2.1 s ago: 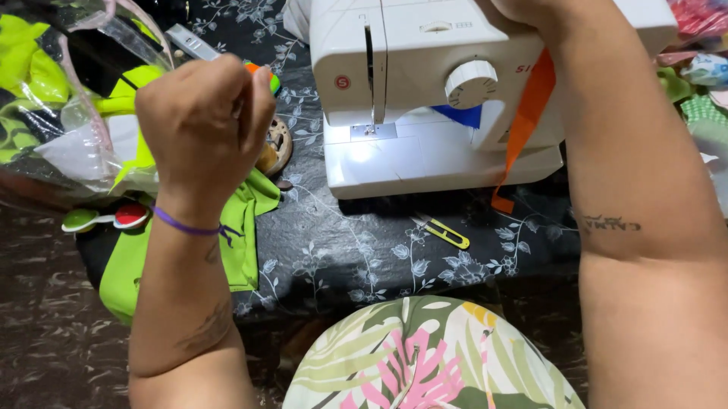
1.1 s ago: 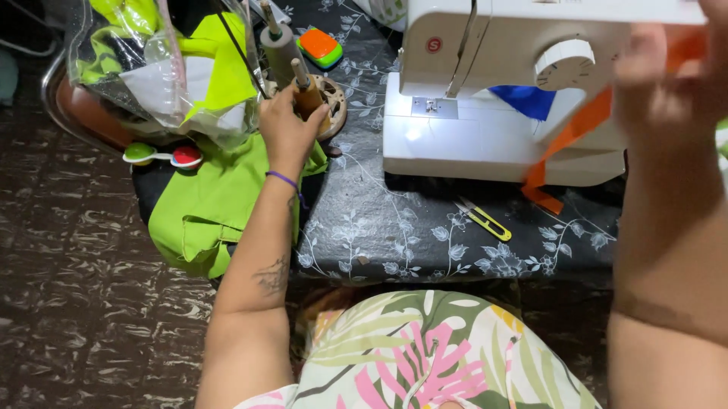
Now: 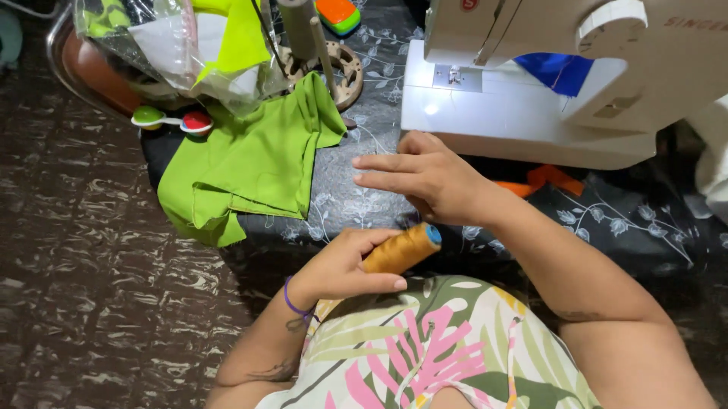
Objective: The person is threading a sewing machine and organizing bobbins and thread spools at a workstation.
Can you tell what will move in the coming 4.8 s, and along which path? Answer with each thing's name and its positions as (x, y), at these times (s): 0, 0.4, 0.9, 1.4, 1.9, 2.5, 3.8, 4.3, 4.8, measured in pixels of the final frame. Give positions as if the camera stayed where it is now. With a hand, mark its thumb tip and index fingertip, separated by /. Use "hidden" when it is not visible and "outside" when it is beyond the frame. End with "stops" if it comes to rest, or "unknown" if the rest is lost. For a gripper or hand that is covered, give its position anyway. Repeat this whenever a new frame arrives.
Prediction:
golden-orange thread spool: (400, 251) (334, 199) (381, 232) (379, 260) (370, 260) (287, 302) (344, 210) (318, 210) (351, 217)
orange ribbon strip: (526, 185) (507, 182) (549, 175) (524, 178) (526, 181) (558, 171) (509, 190) stops
left hand: (403, 283)/(405, 248) (359, 233)/(342, 197) (371, 256)/(384, 210) (366, 280)/(384, 237) (383, 288)/(390, 251) (314, 323)/(317, 269) (352, 245)/(359, 207) (320, 240)/(317, 212) (360, 250)/(354, 201)
right hand: (400, 177)/(360, 177) (402, 224)/(404, 212) (435, 209)/(442, 198) (400, 244)/(412, 231) (401, 241)/(388, 226) (425, 234)/(429, 214) (394, 243)/(397, 234) (396, 260)/(409, 254) (410, 249)/(422, 248)

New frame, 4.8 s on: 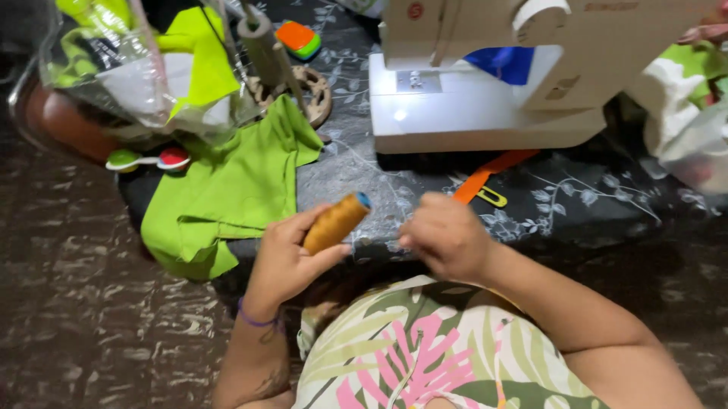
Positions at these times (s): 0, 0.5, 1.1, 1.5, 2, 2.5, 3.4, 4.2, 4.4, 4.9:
golden-orange thread spool: (336, 224) (339, 220) (370, 275) (348, 230) (353, 229) (356, 236) (362, 241) (357, 230) (373, 289) (371, 282)
orange ribbon strip: (481, 176) (510, 161) (498, 165) (496, 167) (503, 166) (463, 218) (488, 186) (495, 186) stops
left hand: (349, 253)/(336, 207) (352, 251)/(345, 210) (359, 296)/(375, 258) (353, 252)/(341, 213) (362, 257)/(361, 219) (354, 264)/(374, 238) (365, 270)/(370, 227) (365, 265)/(364, 218) (373, 299)/(387, 258) (366, 308)/(381, 258)
right hand: (396, 243)/(408, 241) (434, 203)/(437, 181) (430, 218)/(430, 217) (418, 224)/(413, 220) (432, 224)/(413, 161) (430, 172)/(428, 151) (393, 245)/(394, 244) (394, 251)/(392, 248) (400, 244)/(391, 239) (403, 257)/(395, 249)

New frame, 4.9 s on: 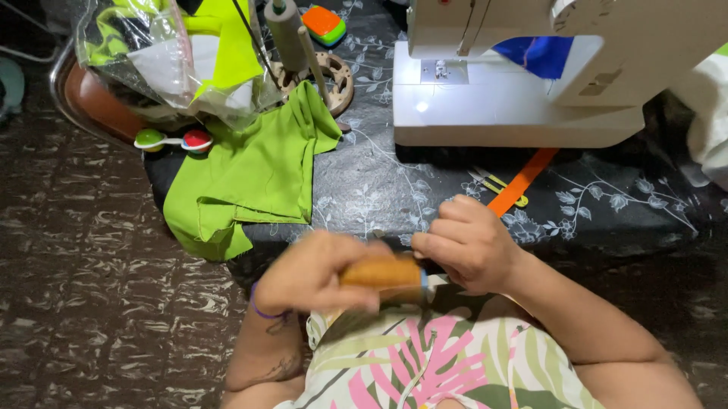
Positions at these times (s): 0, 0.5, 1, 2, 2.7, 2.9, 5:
golden-orange thread spool: (381, 275) (394, 291) (377, 301) (340, 242) (297, 40) (315, 74) (331, 67)
orange ribbon strip: (520, 184) (522, 181) (516, 184) (520, 178) (523, 177) (526, 169) (521, 178)
left hand: (374, 301)/(392, 251) (375, 313)/(399, 266) (359, 319)/(389, 275) (337, 268)/(366, 234) (327, 55)/(301, 27) (333, 81)/(295, 50) outside
right hand: (416, 252)/(408, 243) (423, 250)/(416, 244) (425, 257)/(422, 250) (426, 239)/(423, 235) (451, 229)/(450, 221) (460, 208)/(454, 197) (506, 193)/(504, 193)

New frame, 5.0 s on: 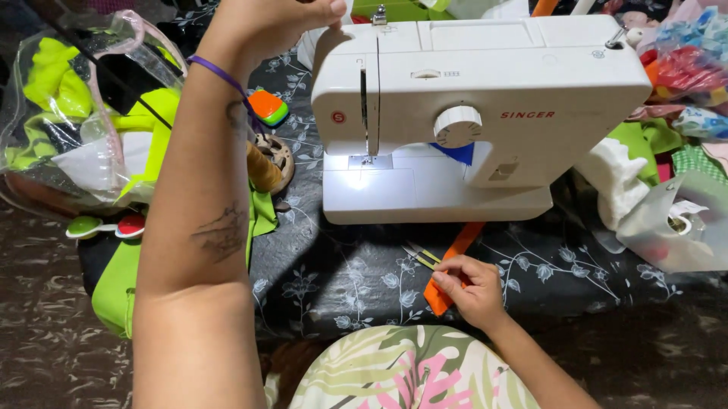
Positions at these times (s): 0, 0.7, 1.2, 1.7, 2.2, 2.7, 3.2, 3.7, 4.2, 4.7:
orange ribbon strip: (453, 254) (455, 249) (457, 251) (454, 254) (451, 255) (448, 257) (481, 279) (567, 222) stops
left hand: (341, 7)/(322, 5) (332, 28)/(314, 35) unknown
right hand: (436, 274)/(435, 273) (436, 272)/(437, 273) (436, 275)/(436, 274) (438, 272)/(438, 270) (435, 272)/(435, 268) (435, 272)/(436, 267) (557, 202)/(562, 207) (653, 42)/(614, 86) (626, 93)/(629, 45) (644, 144)/(659, 132)

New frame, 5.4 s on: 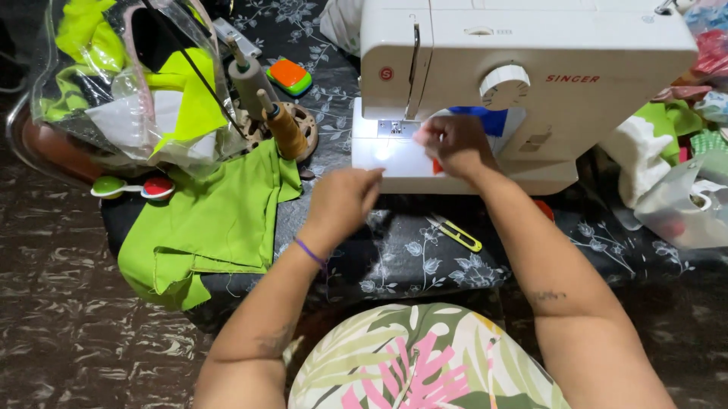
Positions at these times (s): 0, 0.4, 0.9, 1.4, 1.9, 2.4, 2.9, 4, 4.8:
orange ribbon strip: (544, 209) (436, 142) (439, 145) (538, 218) (540, 223) (542, 221) (539, 221) (519, 228) (508, 258)
left hand: (378, 184)/(386, 174) (357, 107)/(363, 109) (380, 141)/(381, 150) (378, 175)/(379, 171) (357, 185)/(359, 180) (347, 120)/(349, 116) (369, 149)/(371, 146) (359, 242)/(366, 235) (382, 292)/(385, 290)
right hand: (420, 139)/(422, 144) (445, 127)/(448, 137) (447, 125)/(456, 138) (405, 128)/(429, 147) (415, 129)/(433, 143) (441, 127)/(446, 137) (431, 126)/(441, 143) (389, 183)/(387, 179) (415, 311)/(407, 307)

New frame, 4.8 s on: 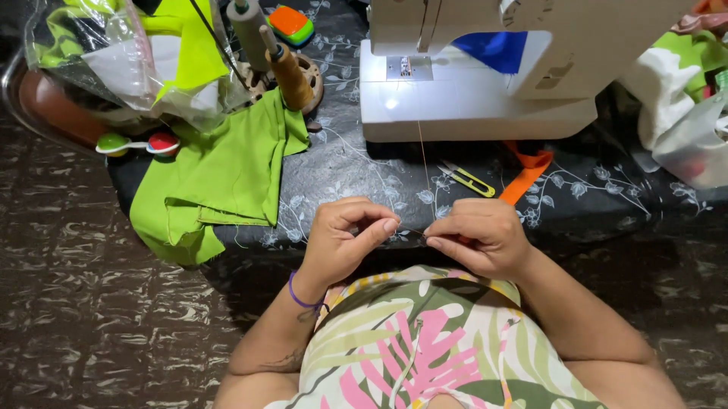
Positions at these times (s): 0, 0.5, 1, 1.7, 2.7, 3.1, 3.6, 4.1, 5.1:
orange ribbon strip: (524, 178) (525, 178) (531, 161) (589, 137) (545, 152) (515, 161) (517, 156) (512, 154) (508, 153)
left hand: (396, 222)/(398, 220) (403, 211)/(403, 211) (409, 194)/(405, 196) (385, 166)/(376, 177) (425, 199)/(421, 198) (414, 185)/(415, 193) (409, 187)/(408, 175) (409, 185)/(408, 186) (408, 177)/(406, 174)
right hand: (429, 238)/(421, 236) (439, 224)/(432, 222) (442, 196)/(438, 194) (723, 5)/(715, 16) (449, 173)/(439, 138) (421, 200)/(413, 192) (425, 192)/(422, 193) (423, 191)/(417, 191) (415, 175)/(408, 172)

